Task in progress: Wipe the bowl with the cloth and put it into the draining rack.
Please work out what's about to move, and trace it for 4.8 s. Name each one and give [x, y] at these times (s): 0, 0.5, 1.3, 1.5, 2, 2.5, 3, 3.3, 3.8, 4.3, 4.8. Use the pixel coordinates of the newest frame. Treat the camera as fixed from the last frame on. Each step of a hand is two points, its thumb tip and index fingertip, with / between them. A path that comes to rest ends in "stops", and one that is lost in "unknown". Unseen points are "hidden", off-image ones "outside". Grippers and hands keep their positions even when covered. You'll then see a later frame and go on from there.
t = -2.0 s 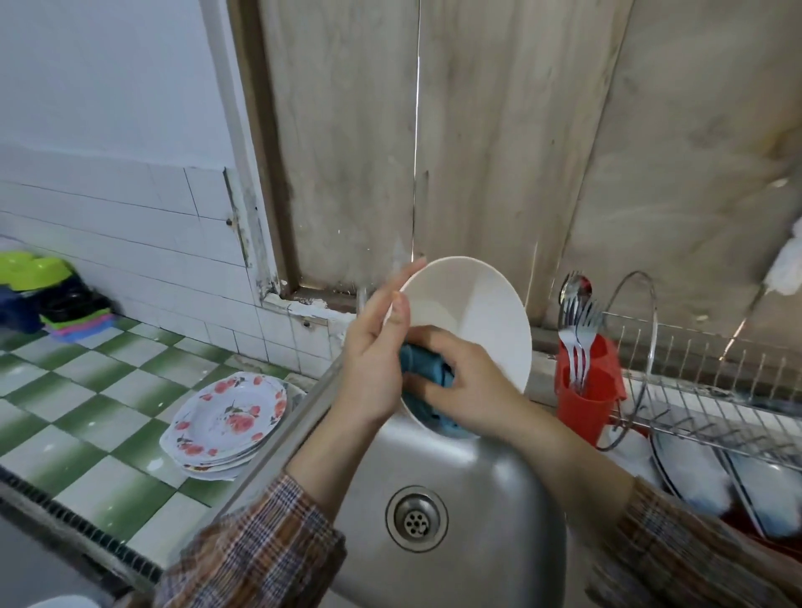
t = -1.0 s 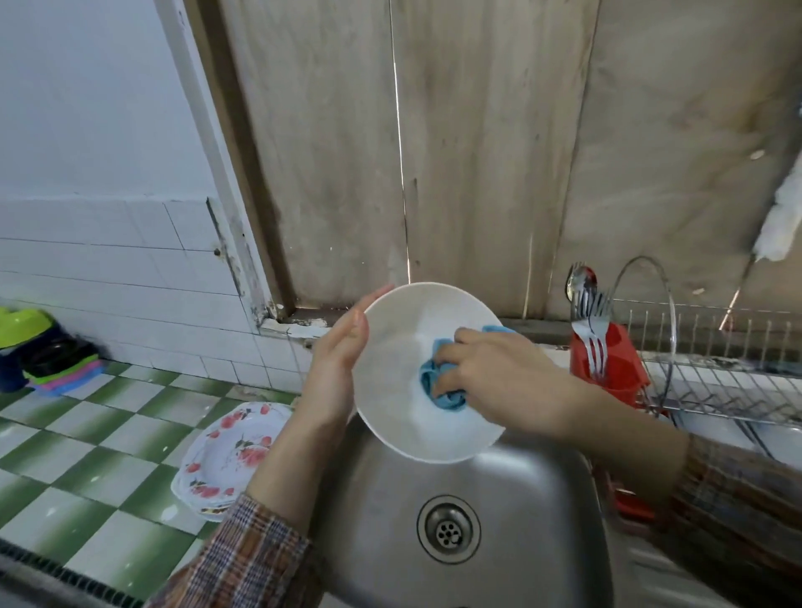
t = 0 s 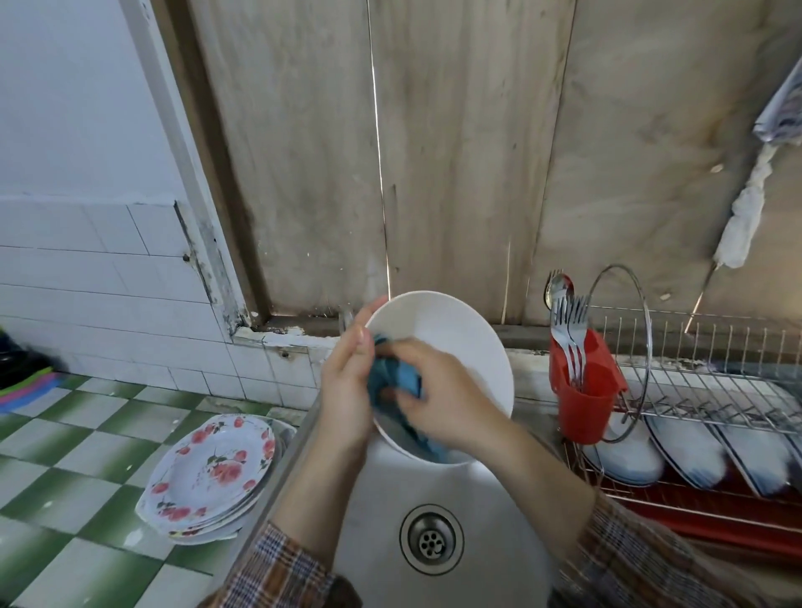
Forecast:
white bowl: [445, 367] [405, 383] [410, 369] [388, 383] [397, 384] [441, 396] [413, 390] [379, 369] [411, 367] [411, 427] [395, 387]
blue cloth: [397, 386] [380, 438] [371, 418] [412, 413] [386, 452] [401, 353] [402, 350] [390, 432] [358, 399] [389, 354] [411, 450]
left hand: [368, 325]/[384, 300] [348, 335]/[368, 311] [346, 315]/[367, 292] [330, 320]/[357, 294] [330, 323]/[360, 308] [371, 344]/[389, 314] [335, 326]/[361, 301] [298, 303]/[327, 281] [323, 328]/[339, 303] [345, 340]/[375, 318] [323, 324]/[333, 304]
right hand: [391, 388]/[365, 348] [389, 445]/[345, 406] [374, 404]/[328, 373] [429, 406]/[386, 423] [392, 445]/[348, 434] [402, 335]/[418, 308] [410, 351]/[378, 362] [398, 420]/[356, 406] [337, 378]/[320, 345] [383, 355]/[359, 361] [409, 497]/[365, 451]

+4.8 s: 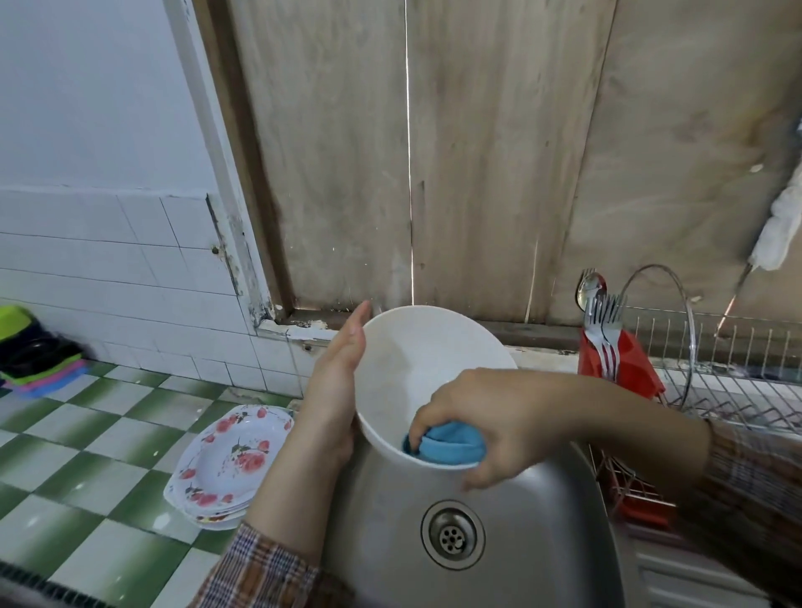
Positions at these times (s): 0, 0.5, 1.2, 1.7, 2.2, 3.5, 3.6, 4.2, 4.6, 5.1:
white bowl: [434, 380] [458, 404] [477, 328] [455, 314] [414, 330] [461, 358] [467, 367] [470, 345] [420, 300] [372, 345]
blue cloth: [451, 443] [496, 304] [441, 365] [440, 369] [464, 382] [535, 335] [519, 334] [527, 322] [422, 338] [410, 367]
left hand: [365, 316]/[372, 297] [443, 397]/[432, 326] [428, 361]/[450, 348] [411, 332]/[411, 299] [362, 322]/[360, 291] [398, 318]/[410, 287] [430, 328]/[445, 301] [420, 327]/[428, 296] [370, 308]/[379, 284] [309, 329]/[312, 307]
right hand: [450, 489]/[405, 443] [483, 332]/[467, 286] [430, 379]/[409, 331] [423, 393]/[409, 352] [458, 361]/[458, 308] [511, 283]/[489, 269] [499, 275]/[479, 257] [495, 281]/[476, 269] [409, 362]/[396, 321] [398, 358]/[384, 316]

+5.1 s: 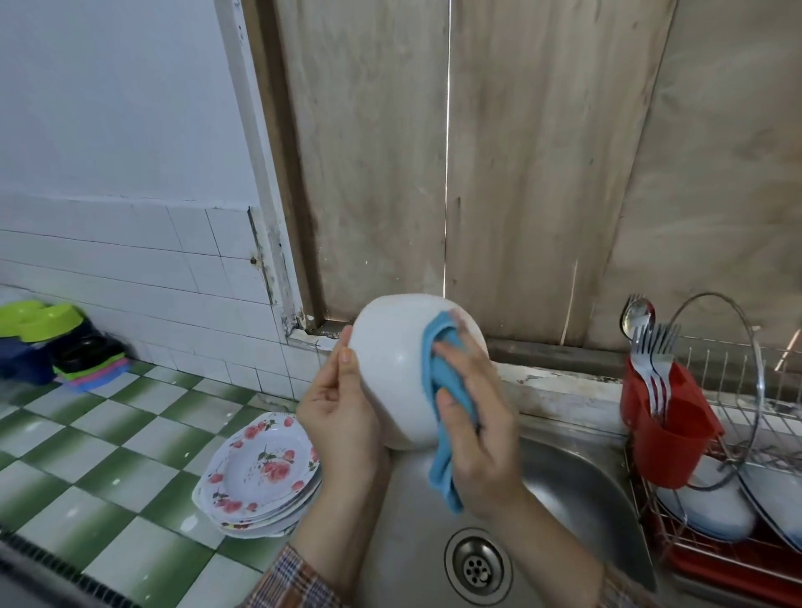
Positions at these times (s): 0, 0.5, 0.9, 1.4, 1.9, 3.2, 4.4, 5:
white bowl: [407, 367] [411, 345] [420, 350] [404, 426] [405, 427] hidden hidden hidden
blue cloth: [449, 395] [415, 389] [484, 419] [475, 399] [523, 455] hidden hidden hidden
left hand: [346, 348]/[350, 326] [337, 346]/[344, 332] [344, 345]/[350, 323] [379, 364]/[392, 350] [355, 377]/[366, 371] unknown
right hand: [436, 385]/[424, 340] [400, 416]/[388, 367] [511, 368]/[506, 333] [472, 334]/[460, 311] [512, 372]/[556, 325] unknown

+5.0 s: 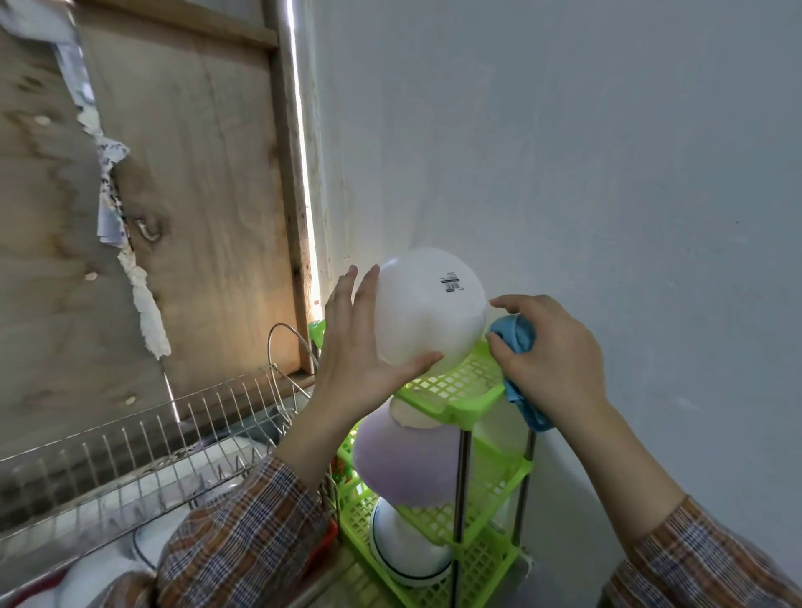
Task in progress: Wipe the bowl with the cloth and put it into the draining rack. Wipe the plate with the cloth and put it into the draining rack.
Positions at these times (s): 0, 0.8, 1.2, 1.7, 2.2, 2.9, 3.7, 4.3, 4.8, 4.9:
white bowl: [429, 310] [389, 364] hidden hidden hidden hidden hidden hidden hidden hidden
blue cloth: [516, 364] outside hidden hidden hidden hidden hidden hidden hidden hidden
left hand: [441, 353]/[374, 264] outside unknown
right hand: [492, 331]/[491, 298] outside unknown

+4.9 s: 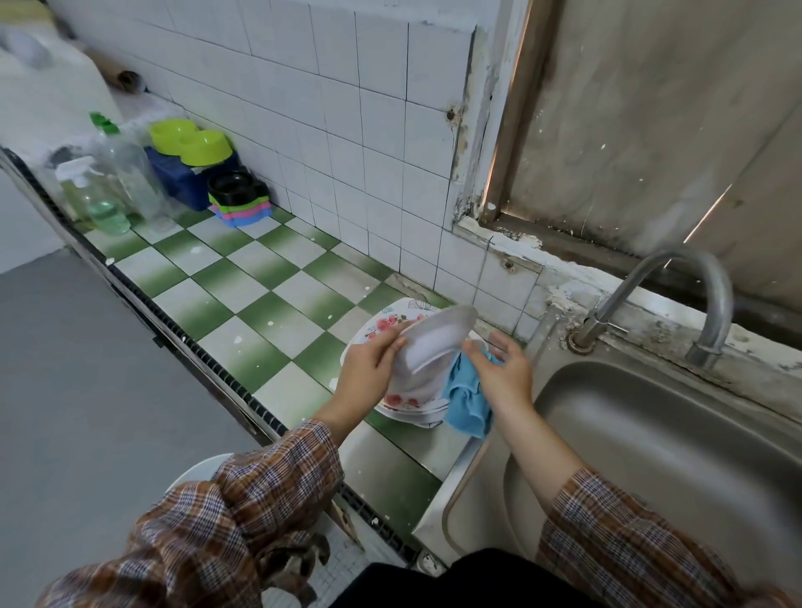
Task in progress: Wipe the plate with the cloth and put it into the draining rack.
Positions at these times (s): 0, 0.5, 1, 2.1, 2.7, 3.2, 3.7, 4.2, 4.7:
blue cloth: [467, 395] [443, 306] [467, 301] [642, 285] [553, 297] [611, 328] [648, 231] [590, 259] [614, 289]
white plate with red roses: [434, 343] [448, 307] [477, 296] [520, 259] [565, 234] [506, 174] [566, 243] [525, 213] [527, 238]
left hand: [398, 337]/[410, 321] [401, 273]/[412, 250] [430, 251]/[440, 214] [423, 216]/[432, 186] [503, 205]/[523, 171] [385, 142]/[379, 106] [549, 194]/[576, 129] [448, 164]/[461, 116] [467, 155]/[478, 117]
right hand: [465, 341]/[485, 332] [426, 285]/[430, 249] [455, 282]/[445, 233] [678, 229]/[689, 184] [531, 331]/[530, 276] [619, 300]/[637, 251] [620, 243]/[700, 122] [576, 249]/[642, 151] [648, 241]/[681, 202]

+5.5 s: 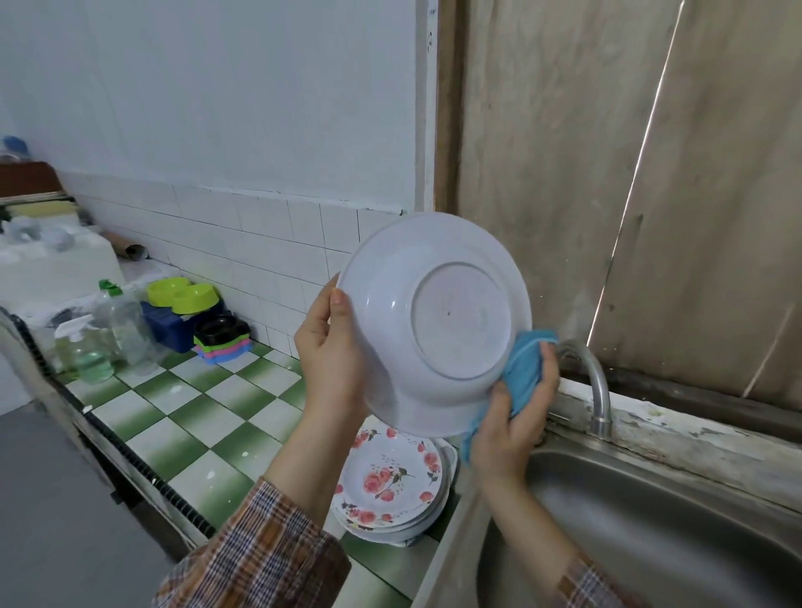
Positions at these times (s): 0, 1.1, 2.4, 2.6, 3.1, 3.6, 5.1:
blue cloth: [520, 379] [416, 360] [467, 354] [436, 370] [500, 379] [421, 406] [445, 357]
white plate with red roses: [434, 325] [462, 384] [475, 400] [492, 405] [437, 388] [423, 360] [405, 399]
left hand: [339, 290]/[353, 268] [381, 317]/[390, 285] [420, 341]/[425, 305] [430, 340]/[436, 312] [359, 336]/[369, 308] [337, 328]/[342, 300] [325, 353]/[335, 325]
right hand: [501, 379]/[540, 340] [401, 347]/[419, 288] [465, 335]/[497, 292] [429, 372]/[434, 317] [499, 385]/[500, 339] [425, 426]/[423, 371] [439, 368]/[450, 321]

